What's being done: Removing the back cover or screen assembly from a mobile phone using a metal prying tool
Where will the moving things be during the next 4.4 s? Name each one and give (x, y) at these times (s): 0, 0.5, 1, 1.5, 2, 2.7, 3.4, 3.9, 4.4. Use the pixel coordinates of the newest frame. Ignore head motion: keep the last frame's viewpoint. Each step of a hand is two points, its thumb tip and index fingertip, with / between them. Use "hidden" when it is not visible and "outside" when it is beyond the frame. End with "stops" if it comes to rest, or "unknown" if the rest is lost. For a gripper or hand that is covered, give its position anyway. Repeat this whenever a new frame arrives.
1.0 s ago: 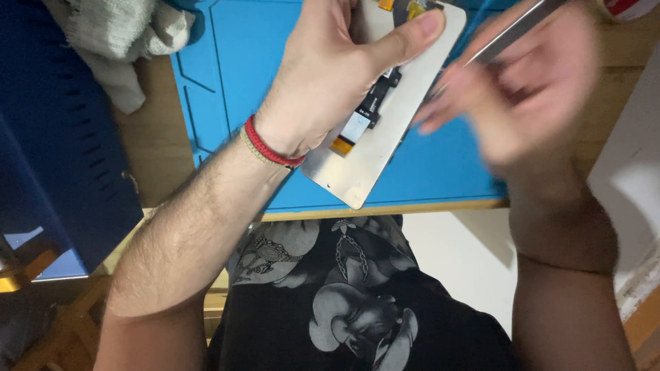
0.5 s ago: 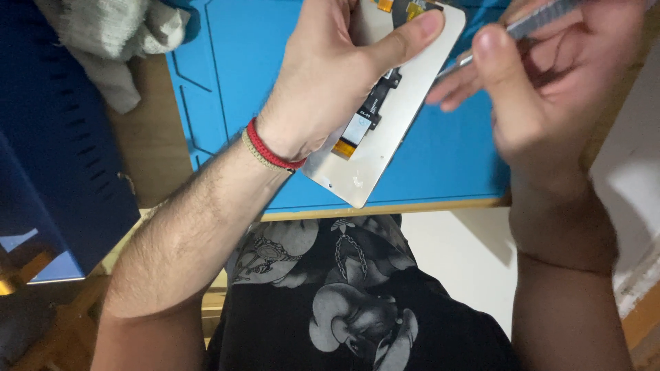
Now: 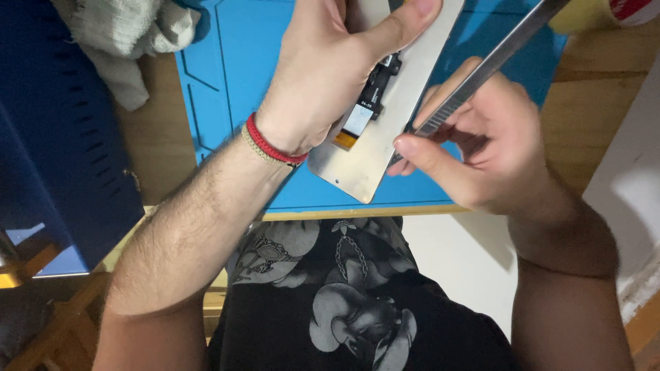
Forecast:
phone screen assembly with silver back and flex cable: (384, 88) (387, 93) (388, 97) (385, 86) (378, 85) (383, 81) (378, 62) (420, 80) (437, 101)
flat metal prying tool: (476, 78) (513, 56) (508, 62) (463, 74) (476, 82) hidden hidden hidden (385, 30)
left hand: (433, 2)/(399, 17) (434, 7)/(407, 19) (445, 16)/(417, 24) (430, 4)/(373, 32) (413, 6)/(353, 34) outside/(387, 15) outside/(326, 14) (469, 31)/(424, 30) (493, 79)/(450, 54)
right hand: (397, 143)/(427, 128) (449, 68)/(509, 60) (445, 81)/(481, 68) (396, 134)/(426, 102) (401, 132)/(438, 104) (424, 99)/(424, 59) (417, 113)/(418, 126) (465, 86)/(472, 92) (607, 54)/(580, 46)

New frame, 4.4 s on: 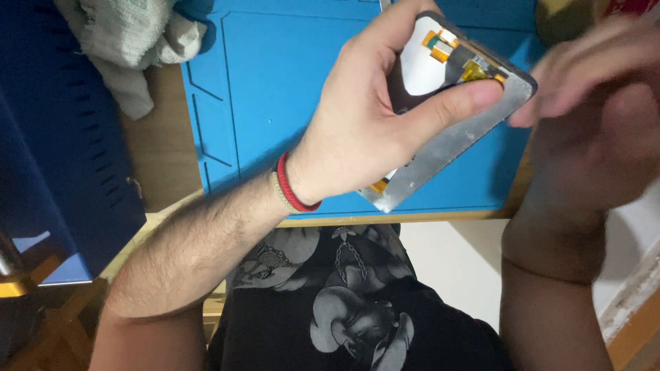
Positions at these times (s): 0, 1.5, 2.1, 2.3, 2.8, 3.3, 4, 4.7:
phone screen assembly with silver back and flex cable: (438, 113) (402, 161) (406, 184) (406, 185) (404, 181) (406, 167) (392, 94) (422, 47)
left hand: (492, 93)/(452, 69) (476, 111)/(452, 111) (482, 158)/(420, 139) (484, 161)/(409, 131) (482, 157)/(425, 133) (493, 138)/(458, 126) (452, 7)/outside outside
right hand: (600, 71)/(574, 62) (528, 126)/(532, 37) (454, 200)/(486, 153) (464, 206)/(487, 157) (472, 201)/(512, 153) (495, 135)/(493, 168) (506, 97)/(491, 102) (454, 88)/(460, 98)

